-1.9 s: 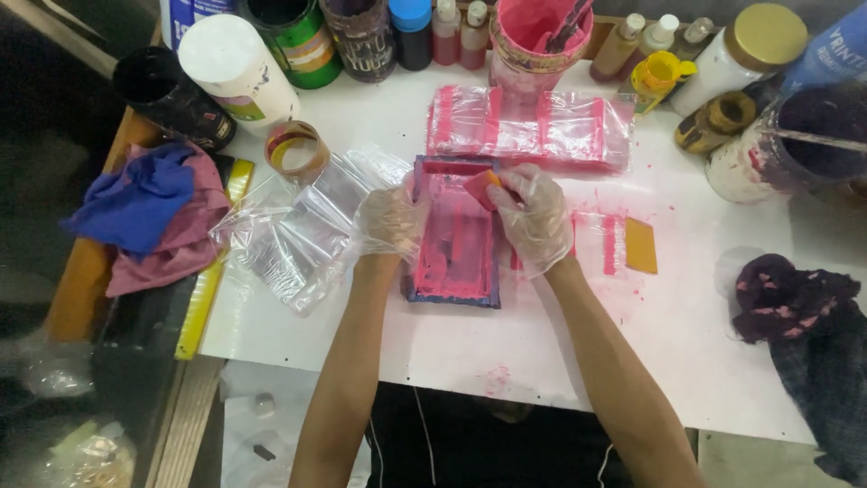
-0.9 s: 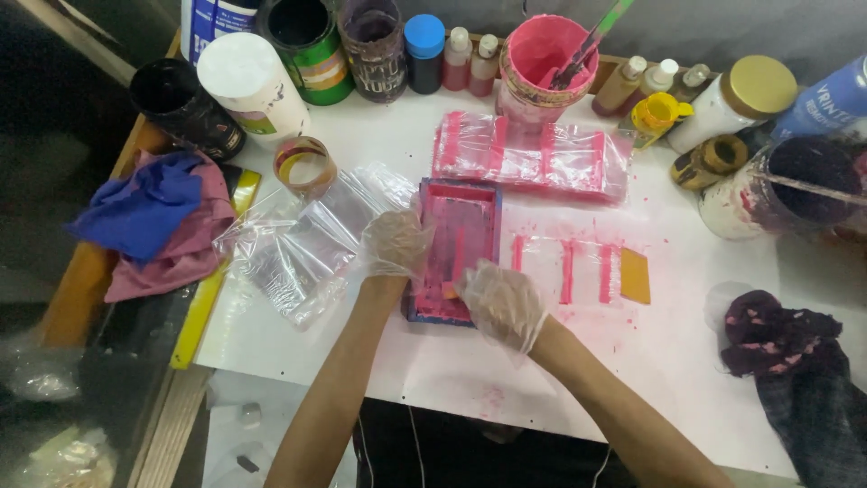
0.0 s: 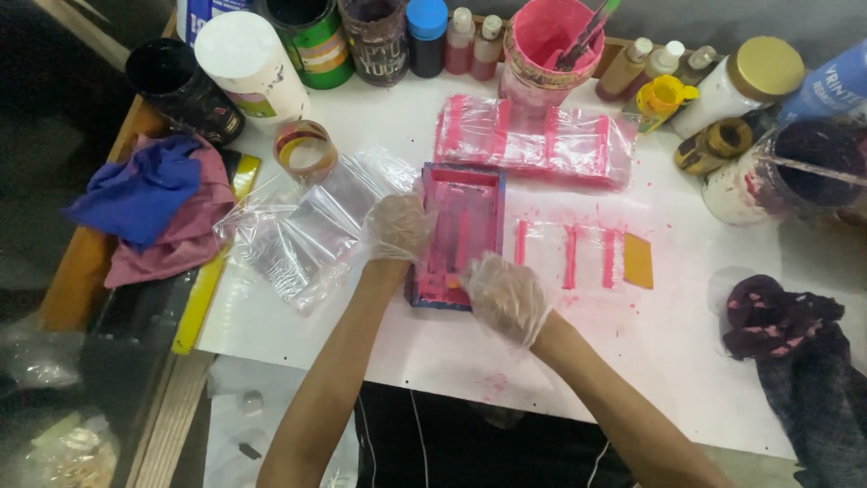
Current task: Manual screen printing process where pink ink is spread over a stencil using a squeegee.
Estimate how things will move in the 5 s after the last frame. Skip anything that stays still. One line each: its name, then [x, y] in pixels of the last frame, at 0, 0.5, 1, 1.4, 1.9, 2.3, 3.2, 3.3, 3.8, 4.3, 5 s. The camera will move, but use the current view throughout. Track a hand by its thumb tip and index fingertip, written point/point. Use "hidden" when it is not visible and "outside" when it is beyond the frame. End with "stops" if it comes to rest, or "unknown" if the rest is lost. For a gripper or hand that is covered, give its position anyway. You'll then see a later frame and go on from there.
small orange squeegee: [457, 283] [461, 187] [455, 291] [459, 189] [459, 297] [459, 203] [462, 199] [459, 184] [460, 259] [460, 188] [458, 282]
left hand: [441, 193]/[426, 208] [437, 193]/[422, 213] [450, 205]/[426, 207] [442, 201]/[422, 207] [446, 196]/[426, 203] [431, 251]/[430, 192] [443, 206]/[418, 215] [445, 208]/[420, 218] [437, 210]/[422, 221] [440, 197]/[420, 229] [445, 201]/[423, 213]
right hand: [457, 276]/[472, 276] [447, 196]/[465, 197] [456, 289]/[472, 291] [444, 209]/[461, 214] [458, 300]/[474, 302] [443, 223]/[454, 221] [462, 209]/[478, 211] [458, 196]/[473, 198] [463, 267]/[474, 266] [452, 214]/[459, 211] [458, 283]/[470, 282]

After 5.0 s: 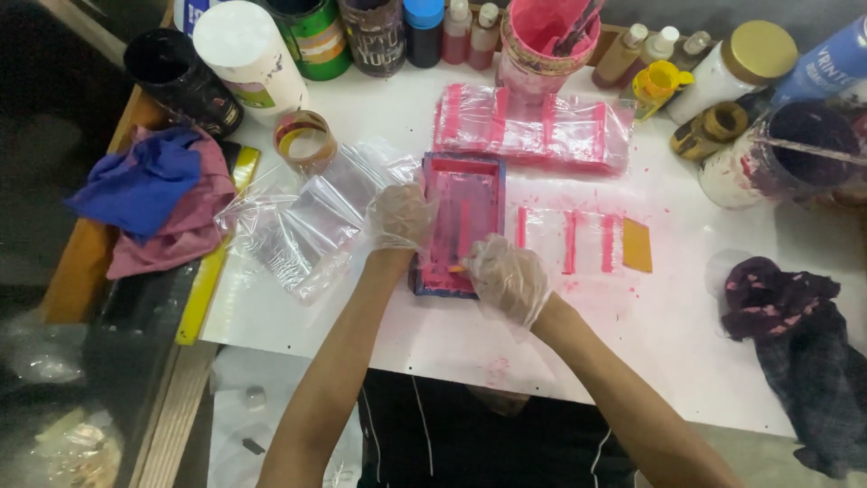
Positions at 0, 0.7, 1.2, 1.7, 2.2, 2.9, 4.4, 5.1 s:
small orange squeegee: [459, 270] [468, 233] [463, 208] [456, 194] [460, 271] [459, 252] [607, 319] [607, 319]
left hand: [446, 187]/[424, 200] [442, 192]/[421, 200] [443, 190]/[418, 204] [442, 193]/[418, 203] [446, 185]/[423, 195] [448, 200]/[421, 202] [449, 177]/[434, 183] [425, 175]/[415, 174]
right hand: [460, 270]/[471, 269] [466, 239]/[468, 224] [455, 238]/[455, 238] [447, 223]/[447, 219] [466, 273]/[466, 264] [467, 248]/[468, 233] [657, 176]/[619, 124] [649, 176]/[611, 131]

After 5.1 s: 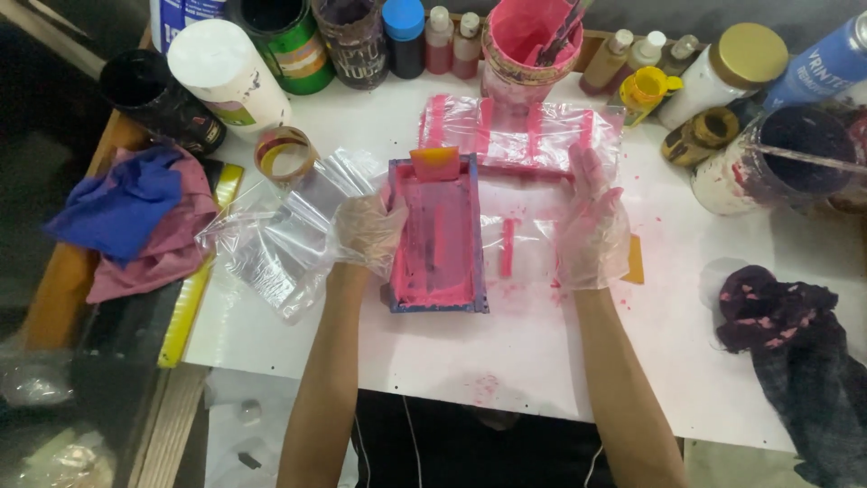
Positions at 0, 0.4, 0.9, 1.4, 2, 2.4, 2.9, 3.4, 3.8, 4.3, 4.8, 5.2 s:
blue screen printing frame with pink ink: [436, 235] [401, 222] [413, 237] [505, 337] [504, 348] stops
clear plastic sheet with pink stripes: [522, 249] [522, 249] [522, 249] [522, 249] [522, 249] [532, 247] [533, 241] [526, 238] [533, 211] [529, 202] [531, 196] [537, 191]
left hand: [405, 192]/[396, 190] [360, 180]/[352, 169] [398, 176]/[393, 166] [540, 295]/[518, 303] [520, 272]/[532, 254] [448, 229]/[434, 208] [433, 217]/[436, 209] [438, 218]/[435, 215] [438, 197]/[433, 168] [430, 184]/[419, 158] [428, 139]/[416, 118] [465, 149]/[467, 119]
right hand: [632, 192]/[593, 144] [642, 196]/[597, 142] [681, 195]/[628, 147] [721, 187]/[656, 142] [639, 188]/[641, 178] [612, 228]/[617, 212] [621, 221]/[613, 217] [614, 212]/[611, 196] [631, 194]/[634, 178] [624, 182]/[631, 169] [645, 145]/[656, 130] [575, 199]/[578, 167]

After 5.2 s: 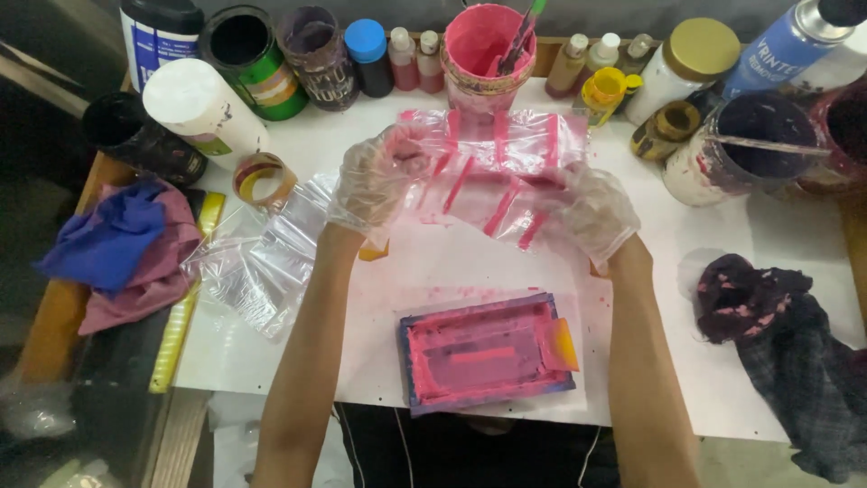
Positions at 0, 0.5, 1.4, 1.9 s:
clear plastic sheet with pink stripes: [486, 198] [491, 161] [483, 139] [467, 141]
left hand: [425, 162]/[423, 133] [404, 120]/[400, 96] [410, 118]/[403, 106] [409, 115]/[401, 107]
right hand: [538, 202]/[538, 171] [564, 174]/[565, 163] [593, 120]/[604, 107] [492, 142]/[513, 120]

